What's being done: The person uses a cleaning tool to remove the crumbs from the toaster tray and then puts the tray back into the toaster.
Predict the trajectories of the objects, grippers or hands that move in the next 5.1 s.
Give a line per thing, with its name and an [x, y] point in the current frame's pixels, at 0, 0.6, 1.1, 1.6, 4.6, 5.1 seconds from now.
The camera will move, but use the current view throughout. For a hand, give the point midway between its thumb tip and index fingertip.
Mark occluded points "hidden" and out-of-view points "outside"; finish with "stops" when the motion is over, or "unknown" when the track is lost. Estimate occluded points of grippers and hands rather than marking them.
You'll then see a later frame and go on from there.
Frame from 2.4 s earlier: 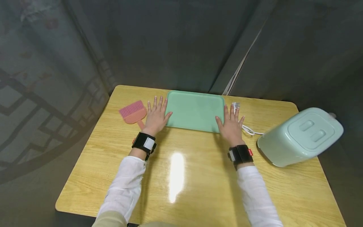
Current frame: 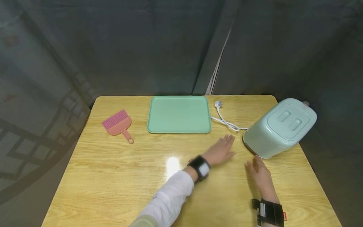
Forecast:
left hand: [239, 146] [269, 137] [271, 139] unknown
right hand: [257, 159] [270, 160] [263, 157] unknown

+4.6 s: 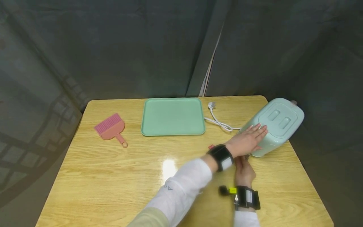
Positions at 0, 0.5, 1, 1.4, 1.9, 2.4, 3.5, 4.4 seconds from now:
metal toaster crumb tray: [246, 157] [243, 159] [241, 160] [240, 161] [239, 162] [238, 163] [236, 164] [227, 159]
right hand: [242, 154] [242, 159] [237, 162] [236, 166] [236, 166] [236, 171] [231, 177] [228, 178]

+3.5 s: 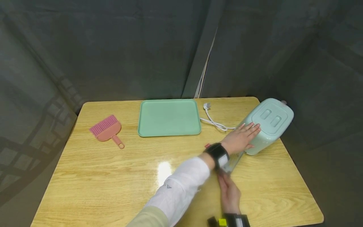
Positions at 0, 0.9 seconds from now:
metal toaster crumb tray: [231, 162] [223, 158]
left hand: [262, 139] [235, 128]

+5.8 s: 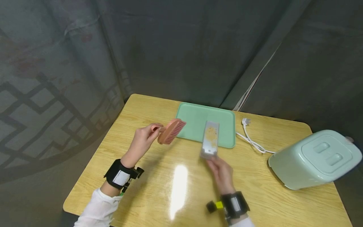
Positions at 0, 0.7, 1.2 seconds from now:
pink hand brush: [171, 131] [176, 129] [179, 131]
metal toaster crumb tray: [210, 139] [220, 136] [224, 134]
left hand: [163, 129] [167, 125] [171, 126]
right hand: [217, 157] [232, 152] [243, 148]

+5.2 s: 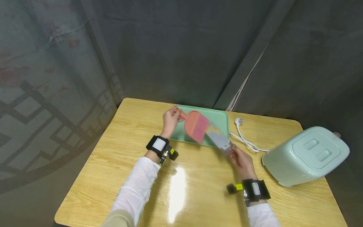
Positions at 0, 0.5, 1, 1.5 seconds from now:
pink hand brush: [195, 125] [189, 124] [180, 124] [185, 119]
left hand: [183, 111] [177, 111] [170, 110] [170, 104]

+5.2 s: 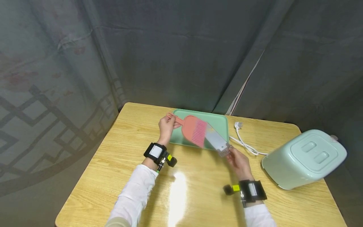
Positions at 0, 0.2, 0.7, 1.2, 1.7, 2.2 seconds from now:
pink hand brush: [193, 129] [191, 129] [187, 127] [181, 128] [182, 122] [196, 125]
left hand: [178, 117] [176, 117] [172, 116] [166, 117] [165, 112] [179, 112]

